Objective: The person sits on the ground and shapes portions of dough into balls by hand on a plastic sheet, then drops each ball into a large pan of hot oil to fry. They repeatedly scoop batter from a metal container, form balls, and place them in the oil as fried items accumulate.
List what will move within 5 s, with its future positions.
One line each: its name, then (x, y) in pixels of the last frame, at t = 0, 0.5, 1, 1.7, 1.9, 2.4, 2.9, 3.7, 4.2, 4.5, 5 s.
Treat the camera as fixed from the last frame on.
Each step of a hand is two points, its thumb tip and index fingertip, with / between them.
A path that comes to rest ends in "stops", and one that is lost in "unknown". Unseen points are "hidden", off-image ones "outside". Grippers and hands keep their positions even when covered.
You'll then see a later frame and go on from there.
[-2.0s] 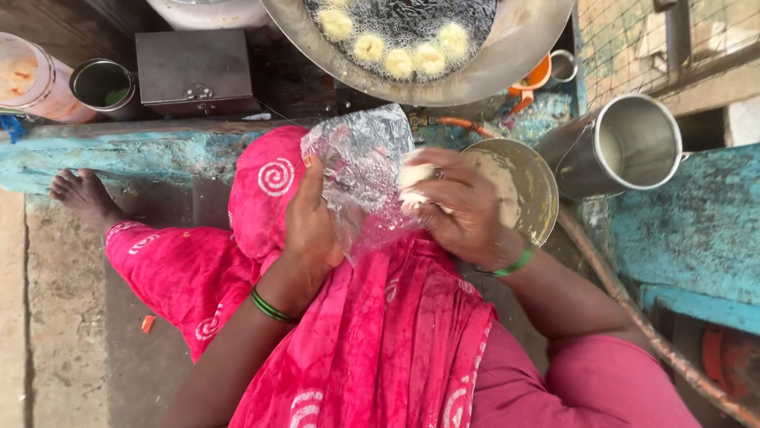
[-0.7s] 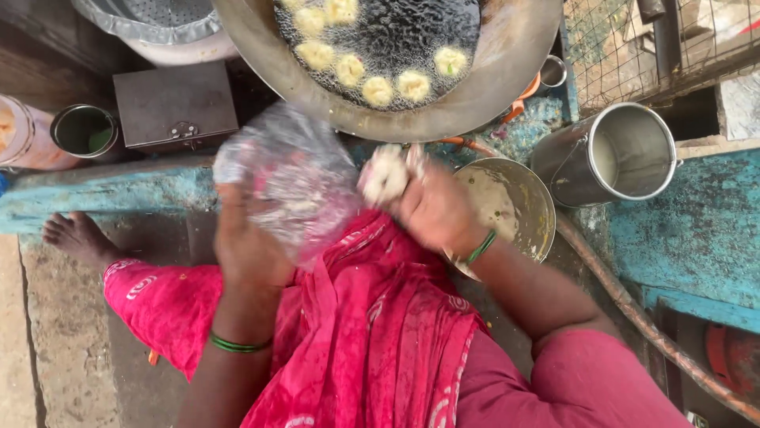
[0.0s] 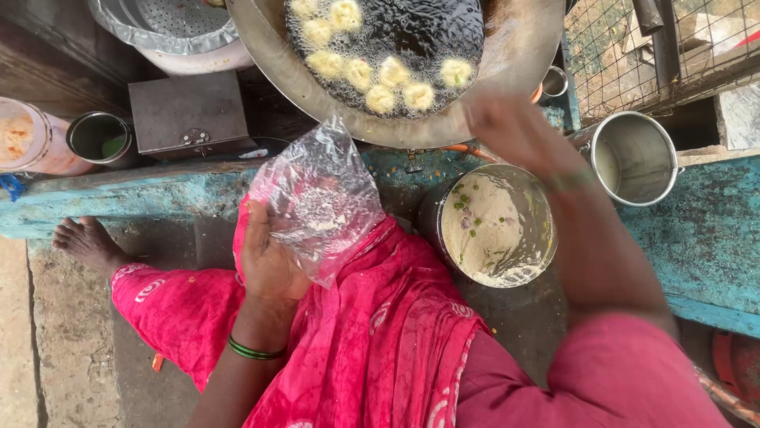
clear plastic sheet: (318, 200) (342, 208) (342, 199) (373, 198) (373, 199) (353, 198) (298, 189) (335, 196) (340, 189) (345, 186) (357, 193)
ring-shaped dough piece: hidden hidden hidden (359, 265) (368, 230) (363, 220) (394, 143) (387, 66) stops
left hand: (256, 200)/(296, 176) (301, 203)/(334, 181) (296, 195)/(328, 171) (321, 191)/(360, 179) (321, 194)/(356, 181) (325, 204)/(350, 179) (246, 186)/(278, 153) (289, 194)/(315, 163) (300, 185)/(329, 153) (297, 181)/(333, 151) (313, 182)/(351, 170)
right hand: (467, 128)/(469, 132) (448, 255)/(449, 253) (489, 268)/(487, 268) (413, 256)/(393, 224) (388, 267)/(380, 225) (412, 212)/(396, 194) (408, 146)/(400, 135) (468, 240)/(480, 243) (485, 268)/(486, 268) (478, 253)/(477, 249) (415, 248)/(388, 209)

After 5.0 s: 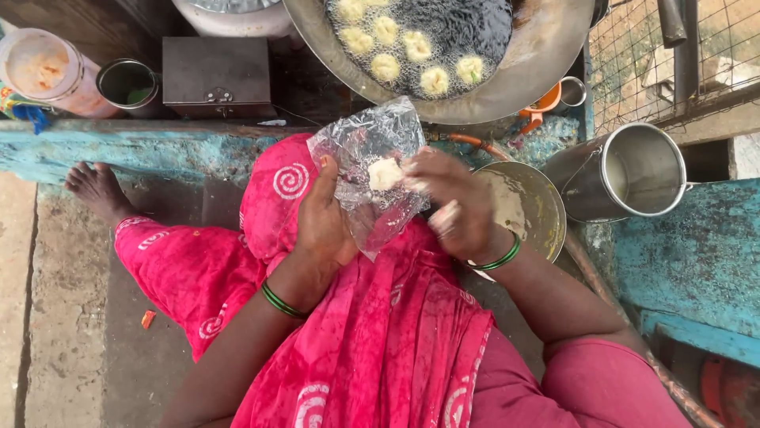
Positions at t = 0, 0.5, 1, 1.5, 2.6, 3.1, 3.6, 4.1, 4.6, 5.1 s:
clear plastic sheet: (370, 172) (360, 171) (328, 173) (324, 183) (353, 178) (361, 175) (364, 180) (395, 163) (321, 166) (325, 164)
ring-shaped dough piece: (384, 175) (375, 177) (400, 186) (410, 70) stops
ring-shaped dough piece: hidden hidden hidden hidden hidden (400, 171) (375, 181) (381, 172) (429, 41) (411, 33)
left hand: (330, 156)/(368, 150) (330, 163)/(366, 146) (305, 162)/(323, 135) (265, 166)/(311, 146) (318, 166)/(346, 143) (324, 156)/(356, 145) (325, 165)/(359, 162) (372, 185)/(373, 148) (258, 156)/(298, 127) (270, 163)/(300, 126)
right hand: (422, 224)/(401, 186) (412, 193)/(389, 172) (422, 176)/(408, 171) (416, 72)/(413, 76) (480, 275)/(482, 276) (416, 203)/(408, 185) (403, 204)/(389, 191) (398, 214)/(389, 187) (431, 50)/(424, 49) (498, 143)/(496, 142)

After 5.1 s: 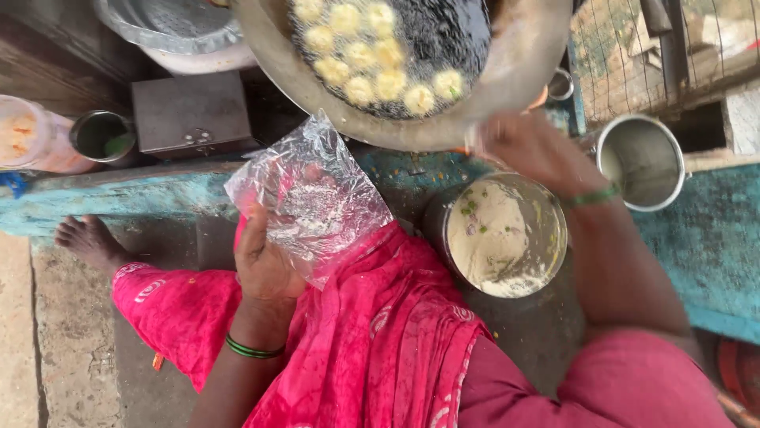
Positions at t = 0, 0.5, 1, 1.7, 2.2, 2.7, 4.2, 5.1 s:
clear plastic sheet: (311, 196) (323, 209) (333, 202) (367, 202) (357, 208) (325, 203) (335, 200) (352, 202)
ring-shaped dough piece: hidden hidden hidden (369, 220) (364, 223) (380, 211) (414, 33) (414, 33)
left hand: (254, 204)/(281, 160) (280, 216)/(306, 181) (298, 206)/(323, 173) (322, 194)/(357, 182) (319, 198)/(353, 184) (308, 195)/(319, 164) (294, 197)/(325, 176) (311, 194)/(344, 176)
right hand: (486, 145)/(485, 144) (435, 231)/(436, 232) (488, 287)/(490, 290) (423, 255)/(400, 222) (409, 217)/(383, 211) (417, 185)/(389, 184) (478, 270)/(480, 271) (394, 251)/(379, 211)

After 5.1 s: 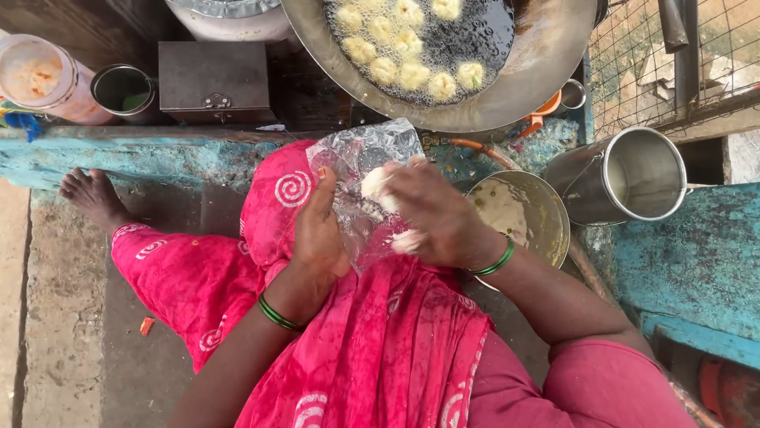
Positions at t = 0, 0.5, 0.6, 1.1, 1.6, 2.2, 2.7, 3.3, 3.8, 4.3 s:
clear plastic sheet: (362, 184) (356, 190) (360, 188) (371, 193) (376, 179) (321, 183) (327, 194) (341, 191) (344, 180) (369, 192)
ring-shaped dough piece: (379, 185) (377, 183) (376, 182) (388, 191) (396, 183) (458, 41) (453, 28) stops
left hand: (324, 171)/(358, 158) (319, 174)/(353, 163) (320, 173)/(357, 158) (327, 174)/(365, 155) (372, 195)/(382, 163) (271, 166)/(307, 142) (282, 174)/(318, 151) (297, 169)/(334, 148) (295, 165)/(329, 147) (330, 176)/(367, 166)
right hand: (402, 232)/(391, 192) (409, 203)/(385, 192) (421, 201)/(402, 192) (427, 200)/(404, 189) (410, 209)/(398, 188) (440, 61)/(440, 71) (461, 67)/(462, 72) (440, 254)/(441, 253) (480, 279)/(481, 281) (432, 212)/(403, 203)

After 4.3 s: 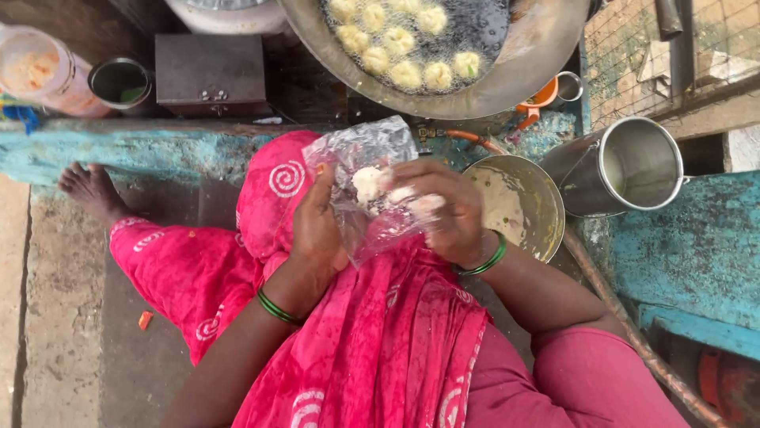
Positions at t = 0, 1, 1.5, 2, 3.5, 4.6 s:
clear plastic sheet: (366, 184) (378, 167) (325, 168) (333, 173) (366, 171) (288, 144)
ring-shaped dough piece: (370, 184) (385, 190) (425, 58) (421, 50) hidden hidden
ring-shaped dough piece: hidden hidden hidden hidden (367, 179) (429, 80)
left hand: (327, 169)/(363, 159) (361, 179)/(349, 145) (273, 165)/(309, 155) (289, 161)/(325, 141) (329, 164)/(363, 152) (250, 154)/(282, 127)
right hand: (425, 200)/(397, 192) (394, 204)/(381, 187) (427, 60)/(425, 62) (485, 211)/(492, 213) (395, 232)/(387, 192) (435, 97)/(432, 98)

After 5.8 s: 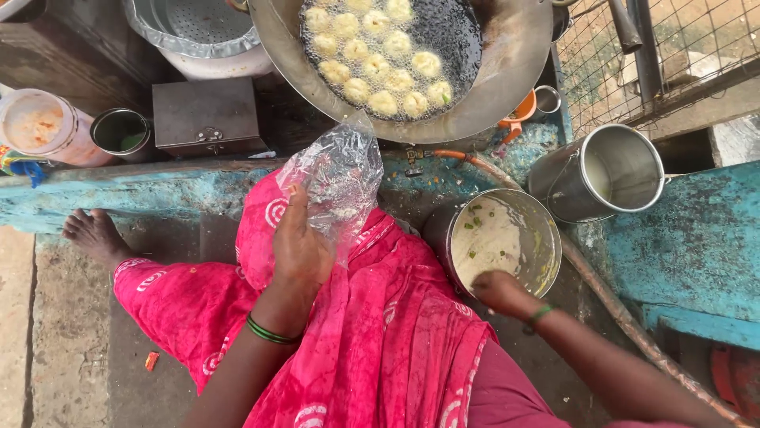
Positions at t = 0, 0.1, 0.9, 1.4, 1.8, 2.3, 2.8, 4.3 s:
clear plastic sheet: (334, 184) (333, 184) (349, 182) (345, 190) (365, 188) (301, 193) (295, 190) (352, 181)
ring-shaped dough piece: hidden hidden (361, 197) (358, 205) (371, 221) (442, 78) (436, 85) hidden
left hand: (295, 187)/(322, 164) (295, 186)/(320, 162) (322, 188)/(347, 176) (312, 195)/(343, 179) (343, 206)/(343, 173) (255, 201)/(282, 178) (248, 200)/(279, 176) (317, 186)/(346, 166)
right hand: (475, 286)/(475, 289) (483, 293)/(481, 294) (383, 240)/(374, 210) (396, 212)/(372, 198) (396, 201)/(372, 202) (440, 72)/(438, 72) (495, 136)/(501, 141) (403, 212)/(386, 207)

